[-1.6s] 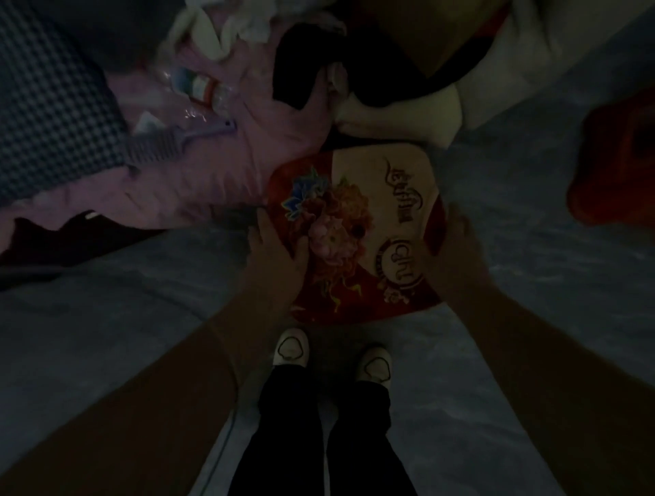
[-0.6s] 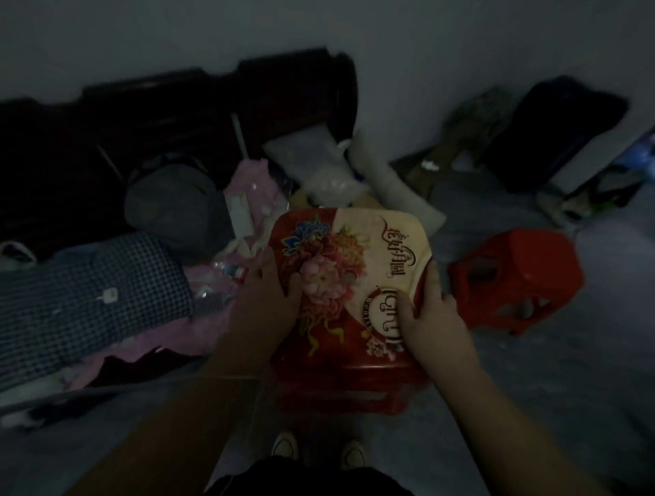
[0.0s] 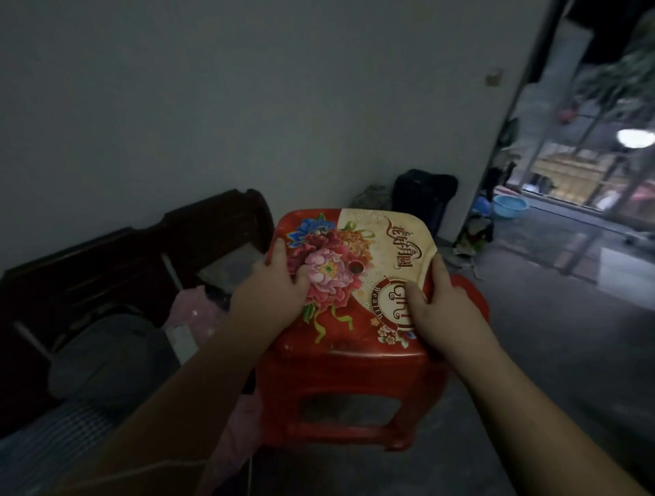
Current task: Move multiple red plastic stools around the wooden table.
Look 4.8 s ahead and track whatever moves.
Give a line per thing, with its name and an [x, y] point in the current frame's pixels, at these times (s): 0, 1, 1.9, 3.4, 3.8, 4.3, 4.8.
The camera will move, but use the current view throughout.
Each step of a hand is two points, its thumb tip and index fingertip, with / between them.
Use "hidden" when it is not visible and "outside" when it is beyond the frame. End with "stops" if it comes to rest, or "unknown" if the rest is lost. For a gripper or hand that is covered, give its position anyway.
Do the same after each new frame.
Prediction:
red plastic stool with floral seat: [353, 291] [551, 313] [562, 273] outside outside [587, 483] outside
left hand: [303, 261]/[276, 234] [588, 253]/[559, 224] [567, 188]/[553, 173] outside outside outside [622, 414]/[641, 412]
right hand: [406, 281]/[437, 249] outside [643, 218]/outside outside outside outside [611, 451]/[641, 483]

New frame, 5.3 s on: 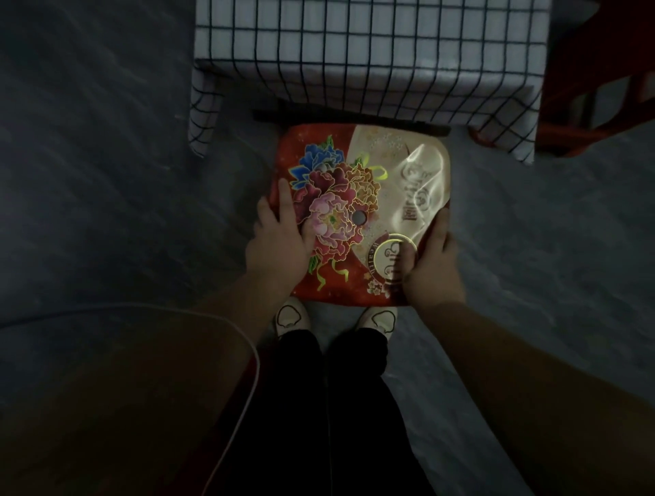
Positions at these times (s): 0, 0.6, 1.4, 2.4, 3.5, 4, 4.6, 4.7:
red plastic stool with floral seat: [360, 217] [328, 225] stops
left hand: [311, 219]/[281, 181] [194, 298]/[154, 142] unknown
right hand: [406, 241]/[446, 208] [547, 375]/[610, 221] unknown

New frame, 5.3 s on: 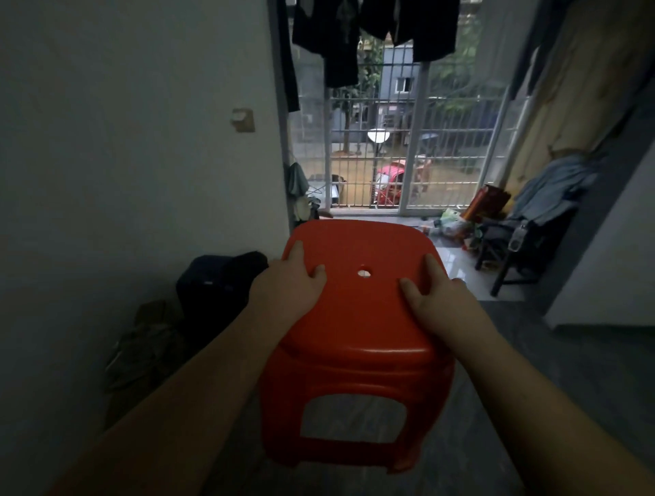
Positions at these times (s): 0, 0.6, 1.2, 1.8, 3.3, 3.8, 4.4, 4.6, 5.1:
plain red plastic stool: [362, 307] [450, 230] [456, 197] [561, 206] outside outside outside [654, 425] [649, 426]
left hand: [321, 261]/[298, 239] [425, 194]/[407, 179] [442, 168]/[434, 160] [554, 176]/[552, 167] outside outside outside outside outside
right hand: [401, 277]/[428, 252] [483, 205]/[500, 192] [482, 179]/[502, 174] [594, 193]/[624, 193] outside outside outside [638, 416]/[645, 435] [630, 412]/[637, 432]

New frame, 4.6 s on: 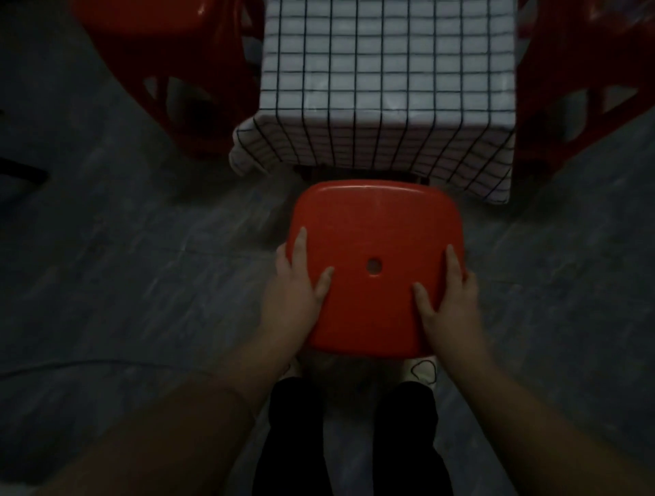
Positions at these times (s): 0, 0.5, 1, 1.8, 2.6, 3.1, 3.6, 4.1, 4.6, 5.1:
plain red plastic stool: [375, 268] [369, 273] [368, 275] [356, 353] [358, 348] stops
left hand: [331, 265]/[300, 225] [328, 280]/[282, 236] [323, 317]/[282, 259] [308, 428]/[268, 368] outside unknown
right hand: [415, 282]/[452, 243] [408, 295]/[447, 254] [401, 328]/[442, 282] [390, 444]/[432, 398] outside unknown

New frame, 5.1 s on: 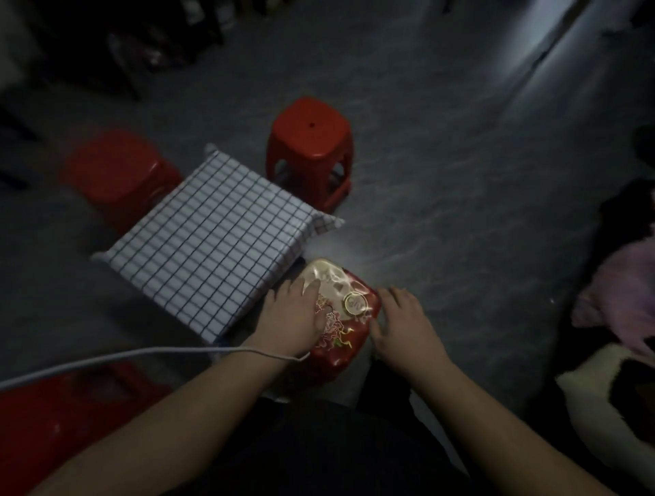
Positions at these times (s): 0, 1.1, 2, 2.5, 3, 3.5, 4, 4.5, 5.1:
red plastic stool with floral seat: [336, 315] [324, 310] [354, 337] [383, 354] [381, 330] stops
left hand: [325, 308]/[315, 278] [339, 339]/[307, 335] [376, 375]/[344, 369] [408, 399]/[377, 390] [446, 414]/[413, 404] [528, 376]/[485, 355] [566, 199]/[532, 178] [555, 98]/[528, 80] [409, 22]/[383, 11]
right hand: [370, 316]/[378, 284] [351, 299]/[340, 280] [392, 335]/[376, 309] [418, 346]/[405, 327] [488, 359]/[462, 340] [575, 323]/[548, 286] [610, 170]/[592, 140] [595, 70]/[578, 46] [434, 4]/outside

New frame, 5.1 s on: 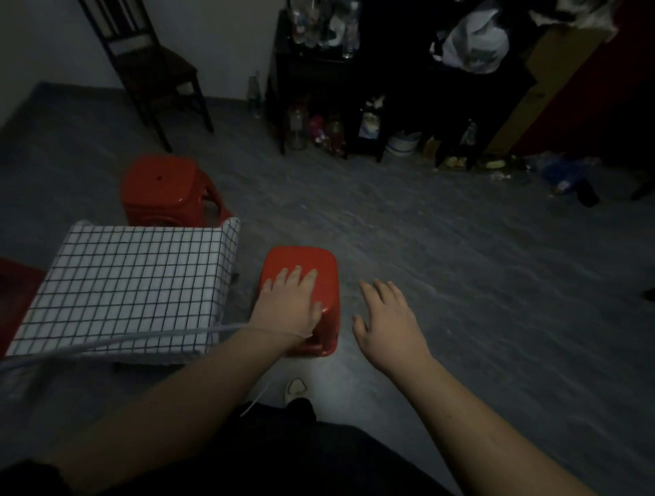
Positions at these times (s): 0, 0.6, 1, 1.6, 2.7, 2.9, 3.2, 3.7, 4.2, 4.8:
plain red plastic stool: [302, 291] [302, 291] [302, 291] [296, 285] [346, 277] [347, 272] [347, 272] [347, 272] [347, 272] hidden
left hand: [319, 302]/[312, 266] [307, 226]/[284, 212] [317, 245]/[293, 247] [323, 296]/[298, 311] [372, 289]/[352, 299] [374, 269]/[352, 279] [403, 210]/[376, 212] [376, 105]/[353, 101] [327, 63]/[305, 60] [190, 71]/[165, 73]
right hand: [357, 314]/[366, 279] [327, 212]/[316, 199] [324, 220]/[307, 216] [319, 264]/[299, 245] [365, 252]/[347, 247] [378, 228]/[359, 225] [401, 178]/[380, 170] [390, 93]/[368, 82] [341, 41]/[322, 30] [207, 44]/[187, 39]

